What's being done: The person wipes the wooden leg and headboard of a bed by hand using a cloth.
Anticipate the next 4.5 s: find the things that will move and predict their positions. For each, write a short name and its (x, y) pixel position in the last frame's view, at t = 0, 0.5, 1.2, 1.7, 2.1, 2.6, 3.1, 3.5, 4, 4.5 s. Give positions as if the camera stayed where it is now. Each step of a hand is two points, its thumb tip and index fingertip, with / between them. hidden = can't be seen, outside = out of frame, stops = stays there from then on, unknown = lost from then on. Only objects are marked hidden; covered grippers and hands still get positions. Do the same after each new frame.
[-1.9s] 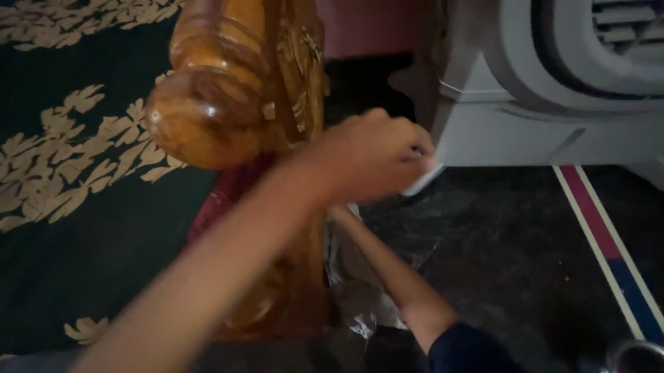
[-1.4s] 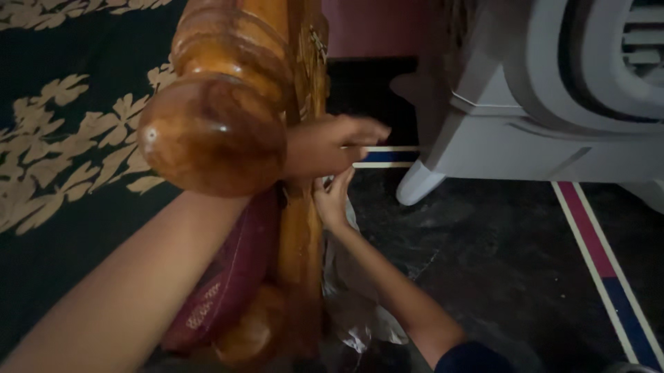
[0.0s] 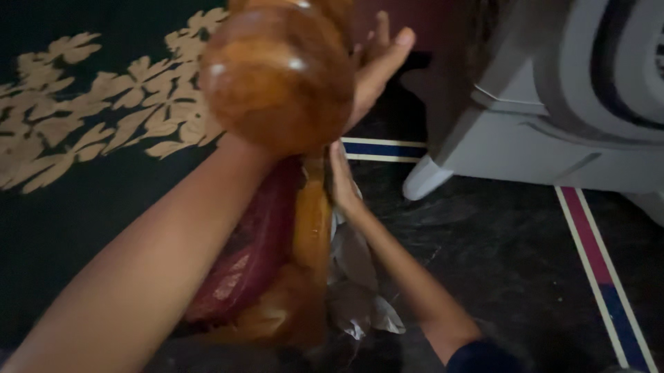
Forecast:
light grey cloth: (355, 269) (360, 265) (353, 253) (353, 249) (358, 253) (357, 253) (353, 251) (350, 249) (357, 245) (361, 235)
left hand: (327, 39)/(384, 31) (323, 48)/(371, 38) (336, 66)/(379, 37) (365, 106)/(378, 41) (223, 72)/(273, 52) (286, 81)/(319, 59) (297, 100)/(315, 53) (253, 69)/(300, 55) (251, 73)/(312, 66) (293, 63)/(343, 43)
right hand: (337, 141)/(319, 125) (342, 136)/(315, 129) (335, 170)/(333, 158) (344, 155)/(336, 143) (340, 159)/(335, 150) (339, 150)/(332, 146) (339, 151)/(328, 131) (340, 154)/(325, 142) (332, 137)/(323, 118) (323, 220)/(328, 186)

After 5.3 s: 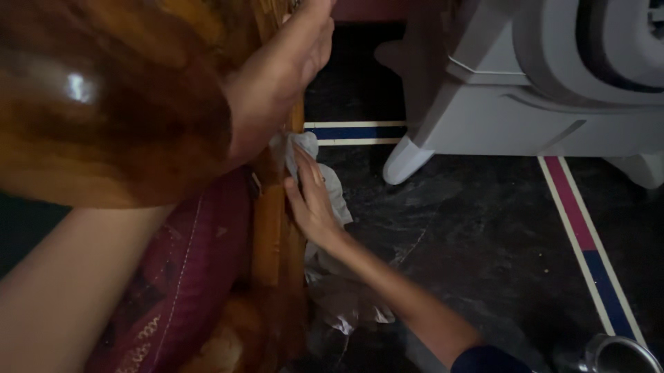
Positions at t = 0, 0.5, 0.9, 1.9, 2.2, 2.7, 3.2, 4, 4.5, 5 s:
light grey cloth: (334, 212) (324, 257) (331, 257) (328, 208) (330, 205) (329, 263) (325, 270) (333, 251) (330, 235) (332, 247)
left hand: (194, 44)/(270, 35) (239, 72)/(277, 18) (202, 62)/(237, 36) (221, 68)/(250, 50) (260, 118)/(303, 126) (258, 56)/(304, 30) (244, 67)/(282, 18) (203, 88)/(248, 48) (198, 89)/(252, 46) (201, 87)/(245, 58)
right hand: (289, 177)/(295, 144) (303, 176)/(294, 167) (314, 186)/(304, 162) (303, 237)/(298, 224) (305, 231)/(299, 223) (309, 196)/(296, 179) (302, 210)/(291, 189) (300, 295)/(291, 259) (296, 208)/(302, 182) (302, 144)/(305, 118)

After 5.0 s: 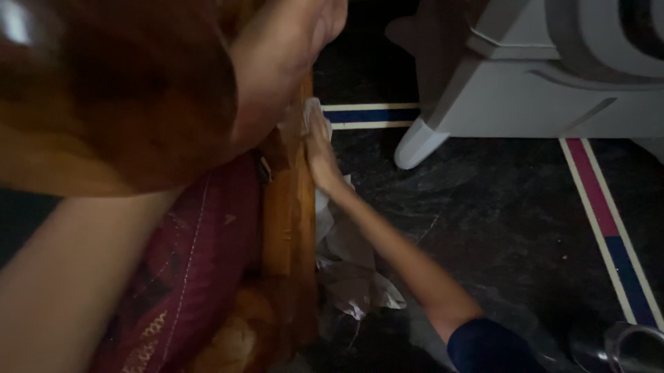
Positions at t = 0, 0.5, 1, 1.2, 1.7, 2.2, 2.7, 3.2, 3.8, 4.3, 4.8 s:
light grey cloth: (342, 236) (341, 238) (336, 223) (336, 216) (339, 215) (344, 233) (351, 222) (341, 214) (338, 223) (336, 224) (332, 227)
left hand: (204, 59)/(251, 29) (208, 37)/(243, 26) (265, 41)/(303, 26) (272, 47)/(306, 30) (257, 4)/outside outside outside outside outside outside (342, 48)/outside
right hand: (310, 128)/(313, 102) (306, 146)/(310, 114) (307, 127)/(300, 109) (309, 123)/(303, 113) (302, 86)/(306, 77) (309, 93)/(301, 102) (291, 109)/(302, 82) (301, 105)/(299, 82) (307, 119)/(294, 97) (307, 140)/(295, 106) (308, 141)/(288, 112)

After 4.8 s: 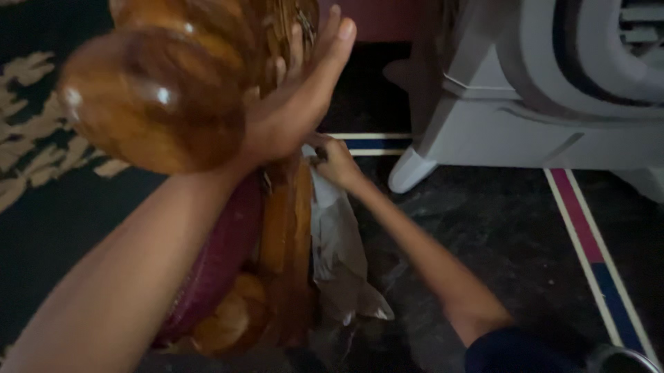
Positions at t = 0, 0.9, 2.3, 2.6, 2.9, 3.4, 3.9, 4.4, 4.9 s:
light grey cloth: (337, 238) (340, 227) (340, 231) (339, 237) (337, 235) (339, 236) (341, 224) stops
left hand: (339, 92)/(347, 25) (258, 124)/(286, 48) (284, 76)/(311, 65) (274, 112)/(302, 71) (284, 137)/(303, 83) (297, 133)/(303, 84) (292, 129)/(296, 80) (284, 137)/(288, 90) (290, 136)/(290, 91)
right hand: (317, 161)/(300, 136) (313, 137)/(300, 108) (314, 113)/(310, 108) (313, 118)/(310, 105) (318, 124)/(310, 110) (316, 119)/(306, 118) (313, 114)/(311, 103) (320, 117)/(313, 105) (318, 111)/(312, 100)

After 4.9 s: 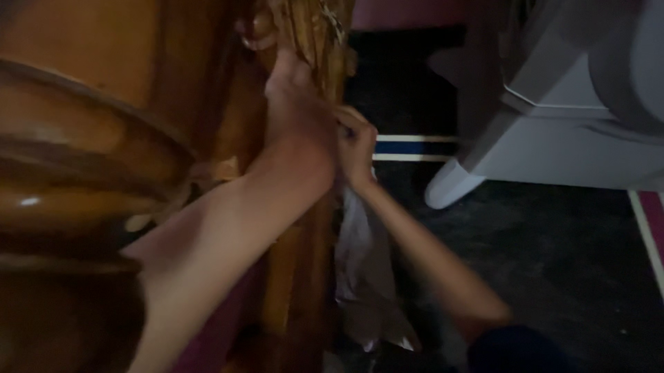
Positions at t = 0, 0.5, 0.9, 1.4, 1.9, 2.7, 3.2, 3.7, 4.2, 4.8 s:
light grey cloth: (363, 261) (368, 244) (373, 250) (368, 222) (364, 207) (359, 244) (357, 221) (357, 210) (358, 215) (360, 202)
left hand: (298, 164)/(301, 104) (301, 139)/(300, 101) (298, 140)/(302, 106) (299, 149)/(297, 110) (301, 149)/(304, 99) (298, 154)/(298, 108) (299, 166)/(303, 116) (296, 155)/(307, 95) (289, 164)/(302, 108) (304, 149)/(314, 90)
right hand: (337, 120)/(331, 106) (336, 107)/(330, 100) (331, 114)/(324, 106) (327, 99)/(325, 70) (334, 80)/(333, 66) (334, 179)/(322, 139) (338, 139)/(327, 95) (344, 122)/(328, 80) (346, 135)/(328, 90) (336, 110)/(333, 72)

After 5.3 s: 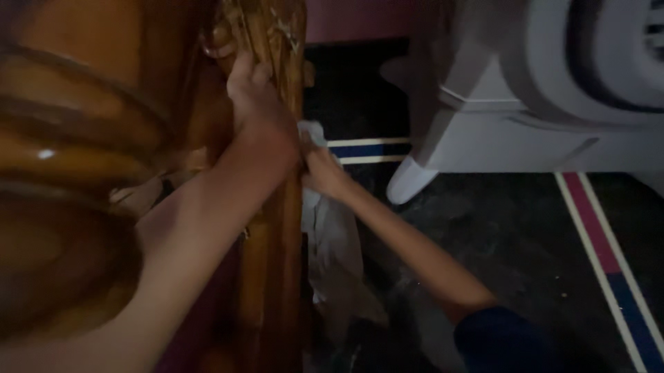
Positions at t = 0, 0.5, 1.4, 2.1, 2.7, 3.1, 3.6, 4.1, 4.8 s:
light grey cloth: (332, 233) (323, 258) (328, 258) (327, 250) (328, 260) (314, 204) (315, 194) (318, 184) (317, 190)
left hand: (284, 144)/(280, 97) (279, 156)/(282, 98) (266, 170)/(278, 106) (270, 159)/(282, 97) (258, 153)/(270, 95) (258, 152)/(270, 109) (300, 87)/(298, 82) (307, 159)/(291, 127) (311, 169)/(302, 150)
right hand: (311, 174)/(300, 140) (299, 205)/(298, 196) (302, 206)/(300, 199) (304, 202)/(304, 200) (303, 190)/(297, 185) (300, 91)/(298, 87) (265, 73)/(269, 59) (244, 30)/outside (242, 31)/(248, 3)

